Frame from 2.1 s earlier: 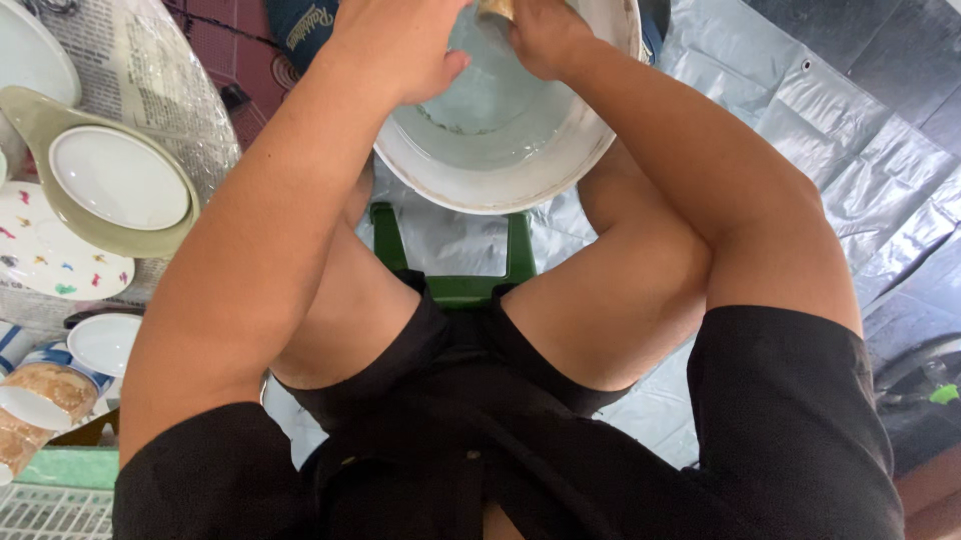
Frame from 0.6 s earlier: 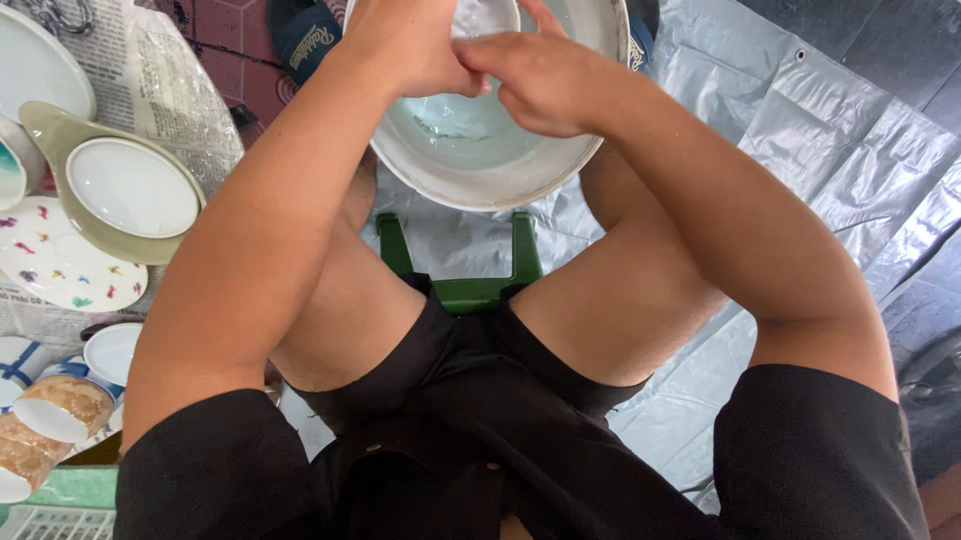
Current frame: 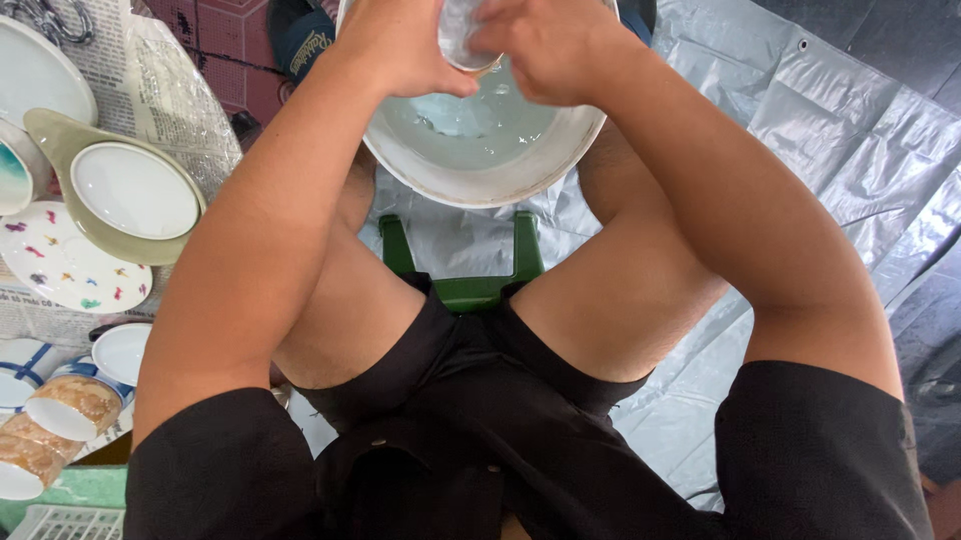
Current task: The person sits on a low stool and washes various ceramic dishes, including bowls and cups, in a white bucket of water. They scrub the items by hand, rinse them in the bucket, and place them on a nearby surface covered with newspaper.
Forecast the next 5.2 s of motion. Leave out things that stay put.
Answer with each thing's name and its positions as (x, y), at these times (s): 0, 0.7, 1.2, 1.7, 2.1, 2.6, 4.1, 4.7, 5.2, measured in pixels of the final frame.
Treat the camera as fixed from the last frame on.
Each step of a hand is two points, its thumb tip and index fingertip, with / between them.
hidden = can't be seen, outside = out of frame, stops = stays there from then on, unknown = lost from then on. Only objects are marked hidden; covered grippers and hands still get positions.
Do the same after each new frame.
small tan patterned cup with white interior: (468, 33) (457, 7) (449, 9) outside (469, 12) (440, 76) outside outside (448, 4)
left hand: (469, 84)/(441, 10) (456, 81)/outside (458, 83)/outside (464, 68)/outside (475, 76)/outside (446, 107)/(408, 34) (454, 68)/outside (457, 71)/outside (463, 54)/outside
right hand: (524, 65)/(475, 48) (502, 82)/(443, 56) (513, 66)/(463, 52) (512, 39)/(461, 7) (523, 41)/(484, 28) (545, 32)/(491, 4) (460, 65)/(423, 34) (490, 57)/(474, 62) (485, 32)/(456, 4)

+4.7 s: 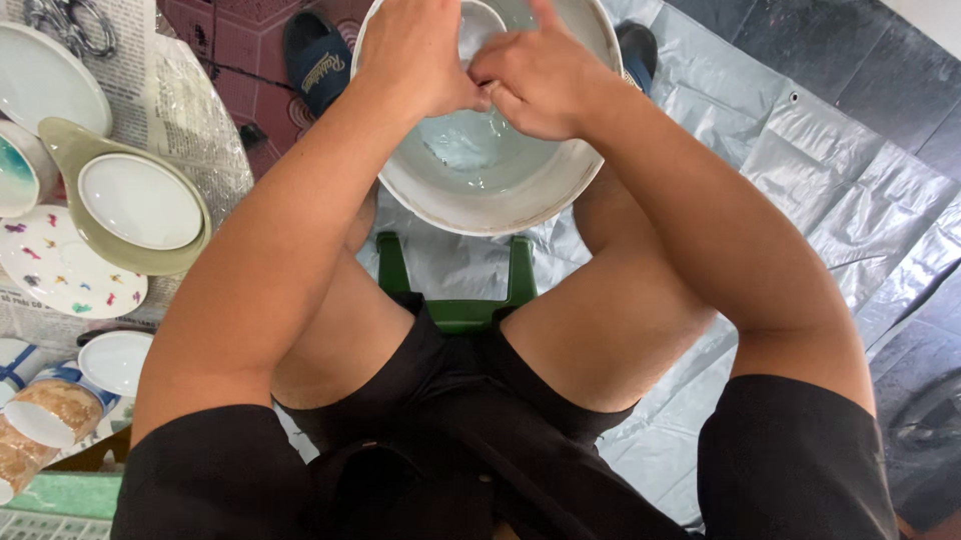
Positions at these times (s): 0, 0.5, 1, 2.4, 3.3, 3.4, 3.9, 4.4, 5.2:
small tan patterned cup with white interior: (475, 36) (473, 44) hidden (458, 98) (440, 66) (434, 81) (450, 60) (455, 57) (459, 53)
left hand: (479, 105)/(452, 3) (485, 90)/(457, 30) (482, 94)/(452, 38) (431, 125)/(452, 56) (446, 135)/(423, 38) (443, 140)/(422, 39) (446, 118)/(437, 33) (458, 116)/(453, 31) (462, 108)/(445, 47)
right hand: (512, 94)/(496, 97) (507, 71)/(481, 44) (491, 86)/(473, 61) (537, 83)/(494, 55) (469, 132)/(464, 133) (476, 131)/(454, 134) (496, 98)/(462, 84) (501, 89)/(468, 64) (493, 85)/(458, 61)

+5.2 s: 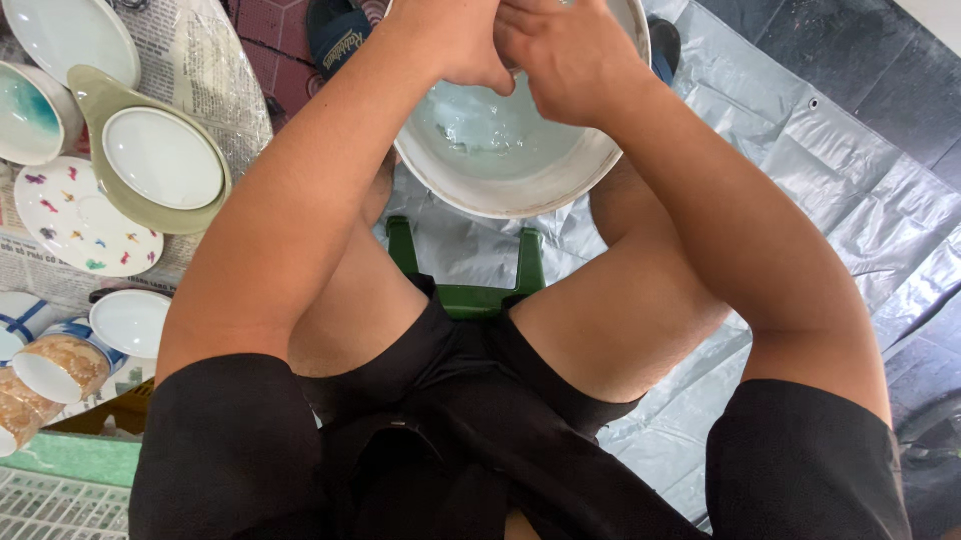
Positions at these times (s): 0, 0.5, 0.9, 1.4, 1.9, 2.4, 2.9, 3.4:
small tan patterned cup with white interior: (500, 33) (522, 26) (524, 27) (516, 37) (503, 65) (493, 85) (511, 35) (528, 21)
left hand: (498, 90)/(485, 26) (510, 106)/(508, 18) (511, 103)/(505, 19) (504, 103)/(496, 28) (447, 101)/(464, 57) (464, 107)/(485, 53) (511, 85)/(491, 32) (510, 83)/(481, 39)
right hand: (534, 68)/(501, 41) (556, 84)/(523, 94) (562, 93)/(523, 94) (567, 80)/(515, 92) (588, 51)/(529, 39) (582, 66)/(528, 47) (559, 72)/(516, 39) (567, 74)/(517, 68)

